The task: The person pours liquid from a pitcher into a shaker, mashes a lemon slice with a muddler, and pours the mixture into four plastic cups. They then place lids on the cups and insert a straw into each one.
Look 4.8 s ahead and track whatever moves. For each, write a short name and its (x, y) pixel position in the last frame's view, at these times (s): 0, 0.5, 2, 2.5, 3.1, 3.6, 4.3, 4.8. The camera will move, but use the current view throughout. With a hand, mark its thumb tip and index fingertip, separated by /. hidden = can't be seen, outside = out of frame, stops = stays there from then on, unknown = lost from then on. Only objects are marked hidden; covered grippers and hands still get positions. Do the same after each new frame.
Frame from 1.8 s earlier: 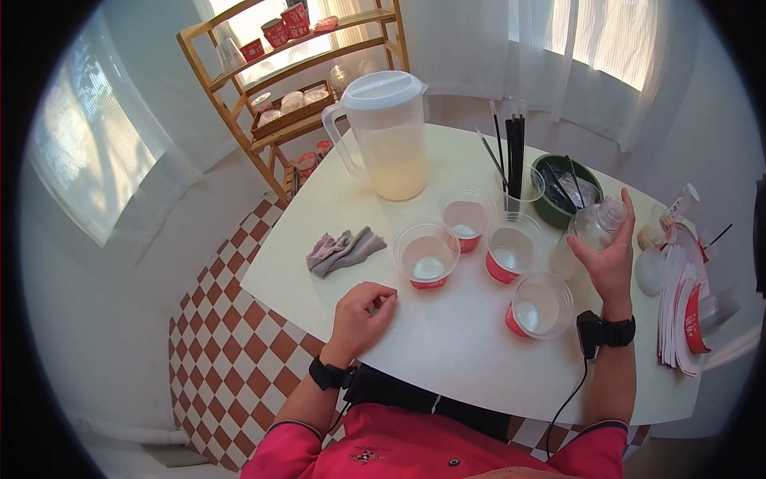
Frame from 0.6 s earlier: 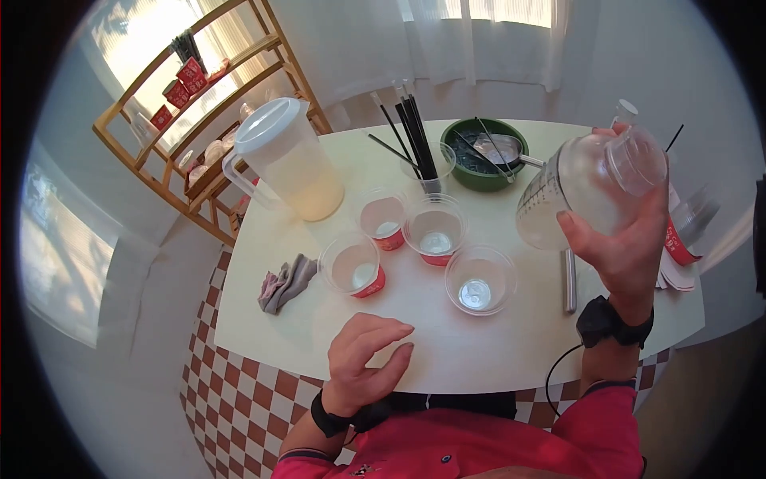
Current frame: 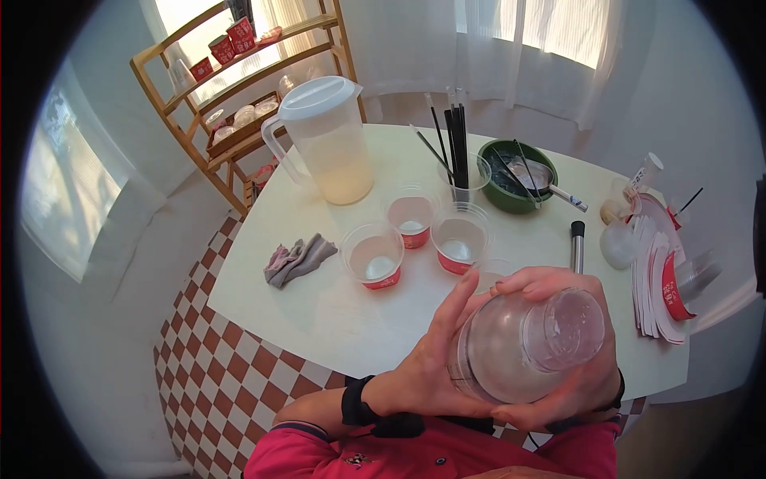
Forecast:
clear graduated shaker cup: (473, 350) (456, 367) (269, 357) (308, 359) (333, 344) (343, 351) (317, 359) (272, 306)
clear domed shaker strainer lid: (524, 342) (501, 363) (224, 351) (263, 345) (289, 339) (287, 341) (313, 334) (298, 264)
small clear shaker cap: (566, 327) (540, 359) (448, 422) hidden hidden hidden hidden (424, 406)
left hand: (499, 414)/(480, 280) (485, 416)/(481, 312) (308, 336)/(271, 284) (333, 327)/(306, 290) (379, 357)/(334, 287) (375, 373)/(324, 293) (351, 389)/(323, 326) (303, 316)/(264, 251)
right hand: (488, 417)/(533, 294) (486, 410)/(524, 298) (456, 423)/(442, 406) (430, 414)/(427, 401) stops

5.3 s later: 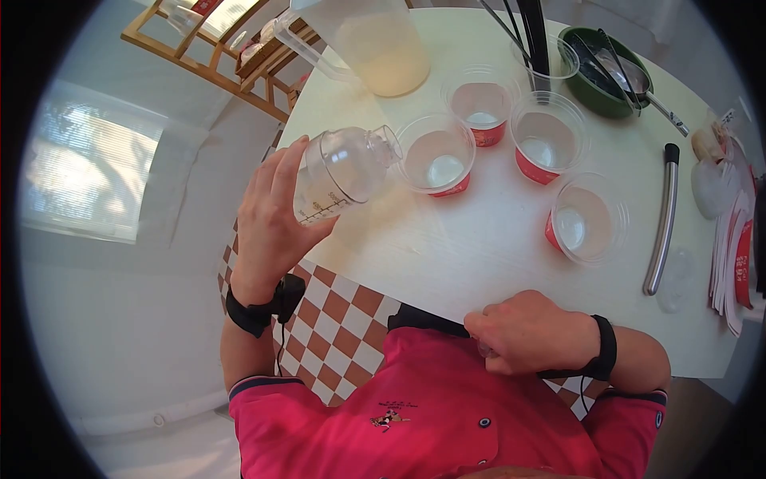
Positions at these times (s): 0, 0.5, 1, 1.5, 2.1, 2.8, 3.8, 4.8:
clear graduated shaker cup: (304, 192) (309, 186) (310, 183) (315, 183) (313, 184) (313, 185) (327, 109) (368, 71)
clear domed shaker strainer lid: (356, 162) (367, 161) (366, 160) (372, 163) (370, 163) (370, 162) (381, 74) (429, 63)
left hand: (326, 212)/(308, 139) (325, 208)/(317, 136) (316, 209)/(312, 136) (318, 209)/(317, 137) (317, 211)/(317, 137) (321, 210)/(318, 135) (347, 141)/(330, 50) (354, 98)/(386, 24)

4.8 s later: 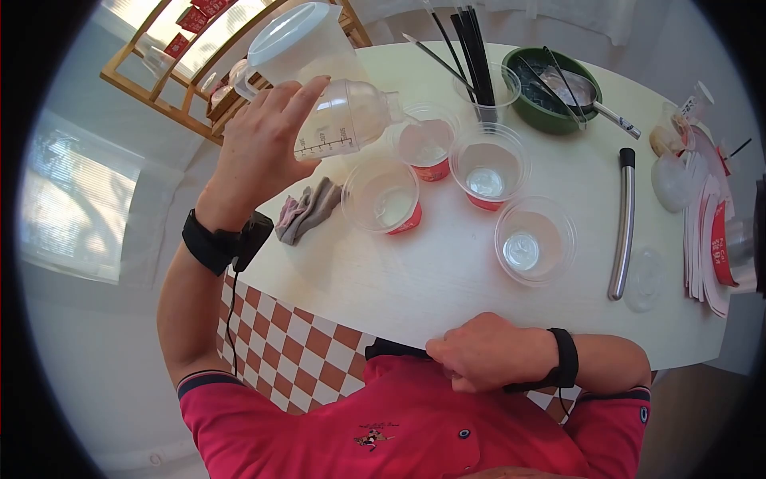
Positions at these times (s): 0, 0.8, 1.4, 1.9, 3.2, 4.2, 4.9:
clear graduated shaker cup: (315, 126) (310, 129) (358, 143) (371, 140) (367, 147) (422, 185) (434, 193)
clear domed shaker strainer lid: (370, 111) (360, 100) (427, 137) (439, 139) (438, 140) (490, 197) (501, 211)
left hand: (306, 150)/(327, 80) (323, 163)/(315, 80) (354, 175)/(381, 91) (342, 167)/(392, 92) (365, 182)/(391, 92) (377, 199)/(465, 139) (384, 208)/(476, 155)

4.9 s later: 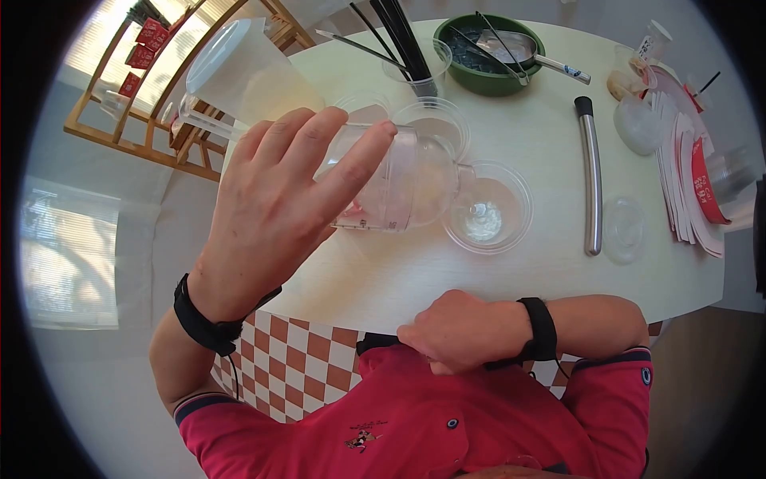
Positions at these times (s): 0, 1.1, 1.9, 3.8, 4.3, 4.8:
clear graduated shaker cup: (357, 177) (319, 166) (321, 137) (322, 150) stops
clear domed shaker strainer lid: (431, 182) (392, 151) (385, 131) (382, 144) stops
left hand: (318, 202)/(385, 130) (315, 201)/(336, 104) (297, 167)/(337, 88) (292, 159)/(339, 100) (291, 158)/(340, 100) (292, 170)/(342, 101)

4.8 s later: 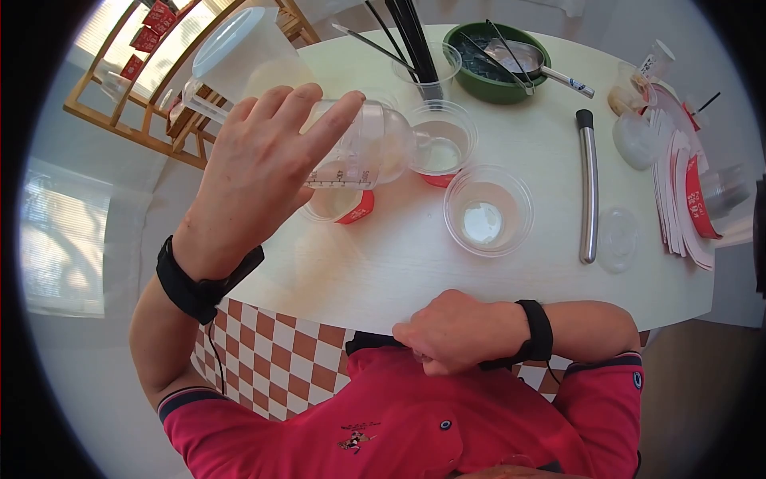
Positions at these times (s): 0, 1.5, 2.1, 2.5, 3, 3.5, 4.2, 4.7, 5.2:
clear graduated shaker cup: (334, 146) (371, 106) (371, 112) (369, 115) (369, 121) (369, 135) (364, 137) (348, 131) (354, 120)
clear domed shaker strainer lid: (394, 144) (415, 124) (416, 128) (417, 133) (420, 139) (426, 150) (423, 148) (412, 137) (411, 129)
left hand: (298, 162)/(358, 95) (329, 95)/(403, 68) (328, 101)/(401, 73) (326, 108)/(404, 77) (326, 122)/(403, 83) (323, 149)/(402, 97) (320, 156)/(393, 95) (315, 157)/(378, 85) (302, 137)/(383, 74)

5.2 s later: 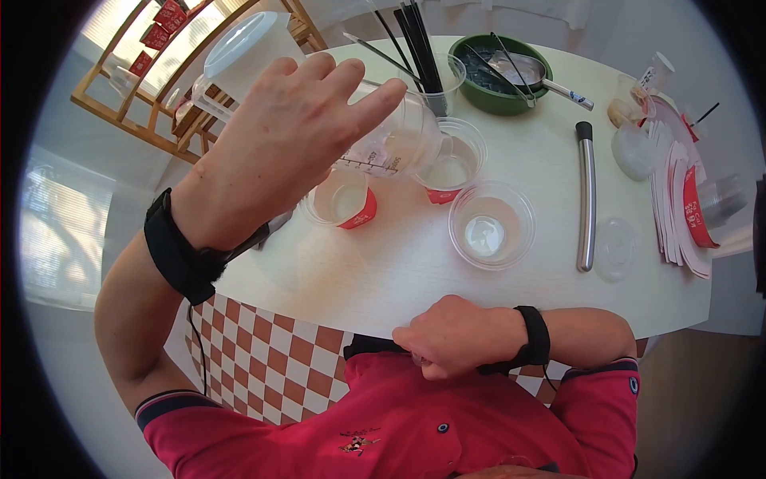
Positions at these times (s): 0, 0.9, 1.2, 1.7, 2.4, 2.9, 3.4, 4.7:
clear graduated shaker cup: (363, 127) (271, 209) (292, 291) (342, 319) (354, 302) (349, 296) (362, 299) (408, 294)
clear domed shaker strainer lid: (416, 138) (271, 112) (264, 243) (329, 300) (382, 292) (383, 282) (371, 281) (462, 271)
small clear shaker cap: hidden hidden (419, 358) (536, 318) (580, 182) (562, 182) (556, 185) hidden
left hand: (312, 141)/(392, 84) (307, 239)/(268, 144) (333, 313)/(305, 265) (376, 343)/(369, 313) (393, 332)/(336, 255) (394, 326)/(326, 252) (395, 325)/(338, 254) (430, 358)/(400, 229)

